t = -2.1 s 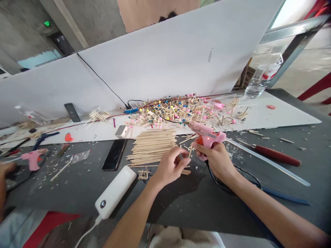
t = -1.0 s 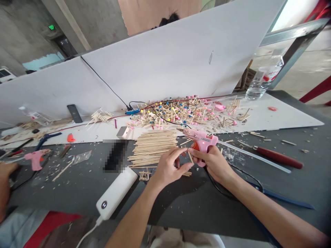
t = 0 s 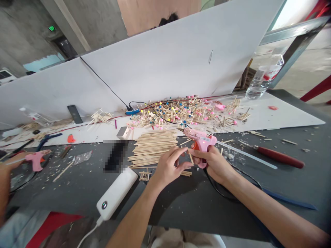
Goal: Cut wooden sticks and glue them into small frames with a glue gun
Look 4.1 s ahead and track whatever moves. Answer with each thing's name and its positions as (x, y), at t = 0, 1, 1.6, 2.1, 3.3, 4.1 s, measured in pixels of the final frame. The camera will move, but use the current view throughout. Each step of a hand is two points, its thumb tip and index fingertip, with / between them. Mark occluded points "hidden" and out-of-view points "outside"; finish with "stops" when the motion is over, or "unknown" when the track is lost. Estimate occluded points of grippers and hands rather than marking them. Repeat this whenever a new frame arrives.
pink hot glue gun: (202, 139) (216, 138) (213, 144) stops
short wooden stick: (191, 158) (178, 148) stops
left hand: (194, 165)/(189, 150) (182, 156)/(176, 145) (177, 154)/(171, 143) (178, 154)/(172, 143) stops
right hand: (189, 149)/(192, 152) (196, 145)/(209, 153) (201, 154)/(204, 150) (203, 154)/(204, 151) (204, 154)/(203, 153) (203, 154)/(203, 154)

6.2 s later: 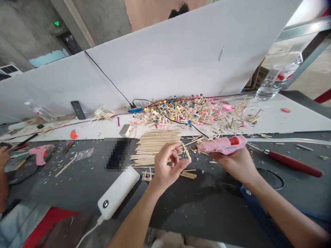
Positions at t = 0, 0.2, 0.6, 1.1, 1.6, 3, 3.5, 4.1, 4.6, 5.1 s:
pink hot glue gun: hidden hidden (222, 144) (223, 144) (223, 143) (226, 146) (225, 147) (225, 147) (225, 147) (235, 132)
left hand: (190, 162)/(183, 145) (190, 162)/(184, 146) (191, 162)/(184, 146) (192, 163)/(185, 147) (193, 164)/(186, 147) (189, 160)/(182, 145) (186, 158)/(179, 144) (186, 157)/(179, 143) stops

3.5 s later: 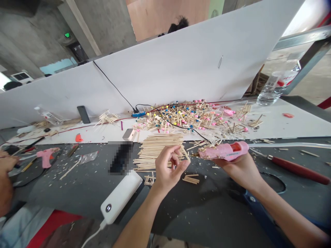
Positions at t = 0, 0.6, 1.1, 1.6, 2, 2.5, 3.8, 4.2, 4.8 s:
pink hot glue gun: (224, 152) (224, 151) (224, 151) (234, 137) (232, 135) (225, 135) (217, 142) stops
short wooden stick: (192, 175) (192, 175) (192, 175) (192, 175) (192, 175) (192, 175) (194, 170) (194, 173) (199, 163)
right hand: (212, 158)/(219, 162) (212, 159)/(217, 162) (212, 160)/(217, 161) (216, 147)/(226, 153) (223, 145)/(229, 147) (219, 141)/(225, 148) (198, 174)/(189, 169) (200, 179)/(193, 168) (200, 170)/(197, 157)

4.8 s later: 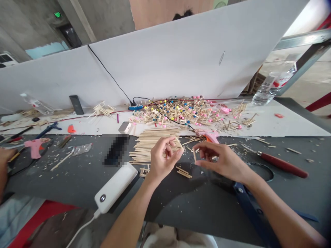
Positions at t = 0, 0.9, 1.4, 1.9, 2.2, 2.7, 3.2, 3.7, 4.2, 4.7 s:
short wooden stick: (179, 144) (191, 155) stops
left hand: (182, 151)/(176, 140) (194, 165)/(189, 149) (195, 165)/(189, 150) (195, 166)/(190, 150) (195, 166)/(190, 150) stops

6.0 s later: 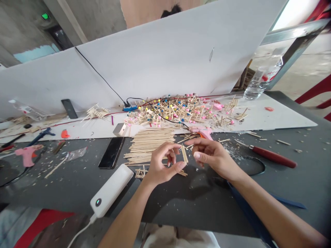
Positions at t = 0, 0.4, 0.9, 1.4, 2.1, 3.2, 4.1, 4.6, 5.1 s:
short wooden stick: (184, 154) (188, 157) (175, 173) (175, 188) (174, 189) (171, 192) (172, 188) stops
short wooden stick: (185, 154) (189, 157) (176, 171) (175, 187) (174, 187) (171, 190) (172, 186) stops
left hand: (186, 164)/(182, 148) (189, 169)/(186, 150) (167, 145)/(167, 140) (168, 187)/(171, 183) (168, 189)/(171, 193) (161, 195)/(167, 190) (165, 190)/(167, 192) (160, 190)/(164, 185) (166, 190)/(169, 190)
right hand: (192, 154)/(185, 145) (190, 159)/(184, 161) (178, 176)/(178, 178) (179, 185)/(177, 186) (180, 186)/(177, 189) (183, 188)/(178, 184) (181, 187)/(176, 187) (182, 186)/(178, 185) (180, 187)/(178, 188)

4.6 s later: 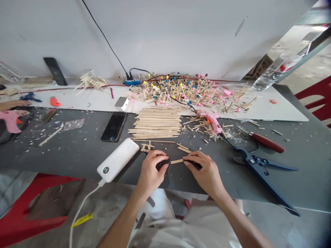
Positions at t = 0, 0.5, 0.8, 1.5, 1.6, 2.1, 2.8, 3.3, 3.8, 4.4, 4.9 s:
left hand: (167, 163)/(171, 159) (172, 162)/(174, 163) (173, 162)/(175, 163) (172, 161)/(173, 163) (172, 160)/(173, 163) (171, 158)/(173, 160) (172, 159)/(176, 161) (171, 159)/(176, 160) (171, 159)/(176, 159) (171, 160)/(176, 162) (176, 170)/(182, 161)
right hand: (187, 160)/(183, 159) (185, 161)/(182, 162) (186, 162)/(183, 162) (186, 161)/(183, 162) (187, 161)/(184, 162) (187, 160)/(184, 159) (186, 160)/(182, 158) (185, 158)/(180, 161) (187, 161)/(182, 163) (187, 164)/(181, 167) (184, 166)/(180, 168)

